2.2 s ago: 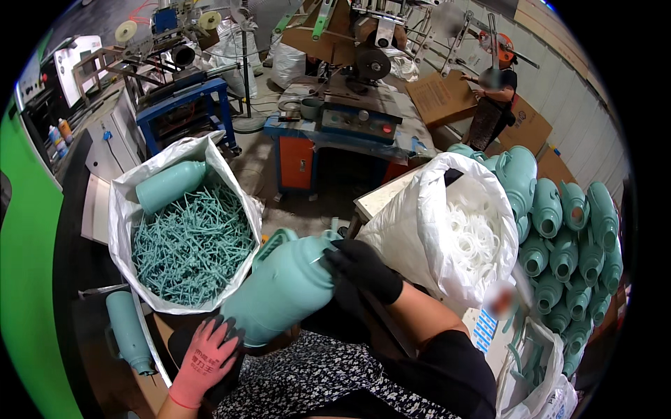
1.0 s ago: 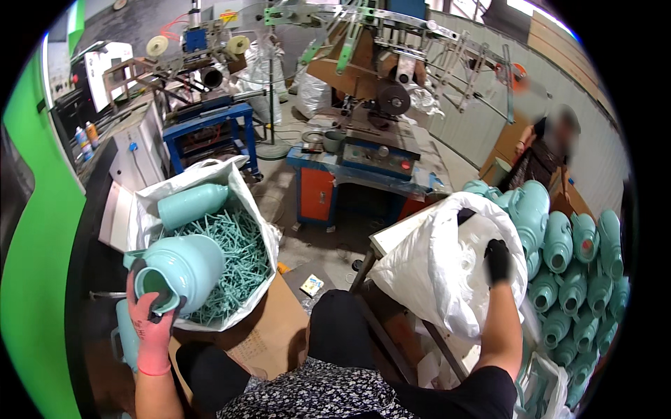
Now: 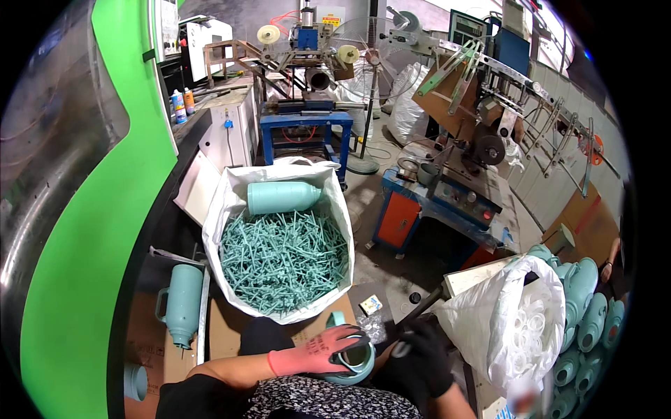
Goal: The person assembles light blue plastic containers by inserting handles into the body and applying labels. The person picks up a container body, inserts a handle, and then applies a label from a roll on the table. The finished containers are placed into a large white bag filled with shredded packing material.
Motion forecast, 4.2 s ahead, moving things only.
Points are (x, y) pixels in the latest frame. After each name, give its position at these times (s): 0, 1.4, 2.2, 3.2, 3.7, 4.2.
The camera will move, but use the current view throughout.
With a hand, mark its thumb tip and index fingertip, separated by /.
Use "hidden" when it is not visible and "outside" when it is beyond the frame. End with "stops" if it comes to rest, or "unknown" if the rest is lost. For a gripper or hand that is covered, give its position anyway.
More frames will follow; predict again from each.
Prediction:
light blue thermos body: (349, 356) (374, 364) (373, 356) (351, 353) (350, 358) (337, 349)
white plastic ring: (402, 349) (396, 382) hidden hidden hidden hidden
left hand: (350, 370)/(364, 338) (389, 398)/(408, 364) (388, 404)/(417, 374) (386, 399)/(412, 368) (329, 311)/(330, 315) (322, 300)/(324, 305)
right hand: (411, 346)/(405, 334) (398, 397)/(397, 391) (395, 389)/(393, 385) (387, 389)/(383, 387) (377, 402)/(375, 400) (477, 418)/(489, 410)

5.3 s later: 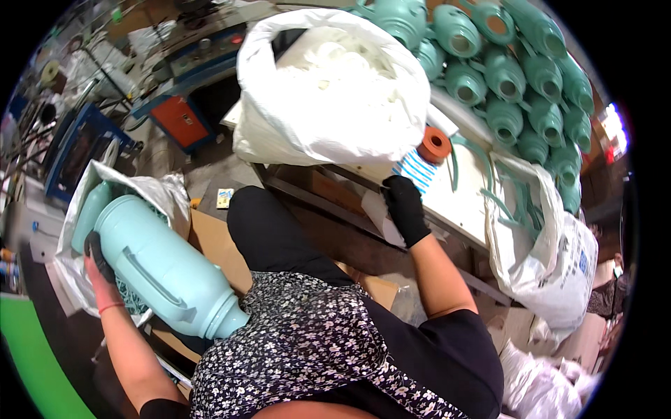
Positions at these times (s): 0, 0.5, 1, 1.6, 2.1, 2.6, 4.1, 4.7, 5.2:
light blue thermos body: (168, 267) (170, 275) (167, 273) (158, 279) (161, 277) (160, 289) (156, 241) (169, 260) (163, 279)
white sack of plastic rings: (330, 89) (323, 77) (308, 68) stops
small blue and white label: hidden hidden hidden hidden hidden (407, 186) (143, 251) hidden hidden
left hand: (92, 234)/(97, 229) (100, 250)/(102, 246) (99, 248)/(107, 247) (94, 257)/(103, 249) (90, 253)/(98, 242) (94, 276)/(98, 260) (127, 298)/(120, 292) (141, 271)/(109, 230) (153, 297)/(113, 267)
right hand: (383, 192)/(384, 187) (290, 155)/(292, 139) (262, 132)/(268, 114) (334, 182)/(338, 170) (403, 197)/(409, 188) (407, 195)/(411, 191) (215, 208)/(207, 185) (218, 274)/(204, 271) (459, 156)/(469, 156)

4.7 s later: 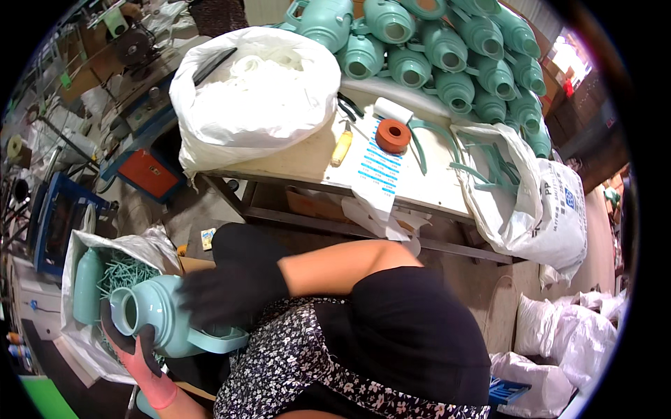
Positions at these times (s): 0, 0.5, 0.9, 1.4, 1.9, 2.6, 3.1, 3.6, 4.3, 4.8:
light blue thermos body: (168, 314) (152, 337) (156, 353) (143, 372) (162, 348) (138, 361) (108, 373) (165, 286) outside outside
curved light blue carry handle: hidden (421, 121) (100, 172) (110, 318) (121, 265) (117, 277) (129, 334) (173, 303) hidden hidden
left hand: (144, 332)/(105, 301) (162, 353)/(118, 334) (209, 383)/(161, 377) (212, 386)/(177, 377) (168, 330)/(158, 315) (163, 314)/(158, 298) (163, 317)/(162, 304) (160, 343)/(148, 332) (154, 323)/(148, 309) (169, 370)/(161, 365)
right hand: (215, 316)/(202, 316) (414, 137)/(424, 134) (182, 219)/(170, 224) (159, 315)/(149, 309) (191, 259)/(189, 273) (201, 333)/(156, 304) (200, 340)/(147, 318) (208, 252)/(203, 208) (361, 22)/(384, 7) (301, 25)/(318, 5)

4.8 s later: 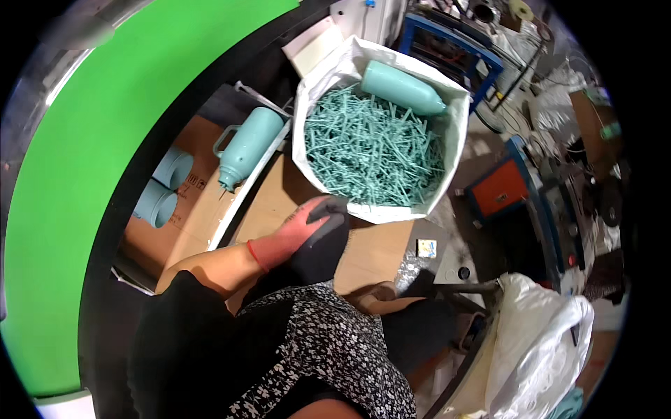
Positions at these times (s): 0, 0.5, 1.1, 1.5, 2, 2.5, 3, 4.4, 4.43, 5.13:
light blue thermos body: (250, 147) (250, 147) (262, 141) (373, 228) (369, 259) (395, 297) (446, 233) (394, 301) (393, 301) (379, 283)
white plastic ring: hidden hidden hidden hidden hidden hidden hidden (473, 325) (456, 324) hidden
left hand: (332, 217)/(338, 203) (239, 169)/(238, 169) (210, 188)/(216, 178) (260, 171)/(250, 132) (362, 273)/(366, 198) (391, 318)/(422, 273) (429, 279)/(473, 226) (402, 324)/(437, 287) (402, 326)/(437, 288) (384, 348)/(432, 330)

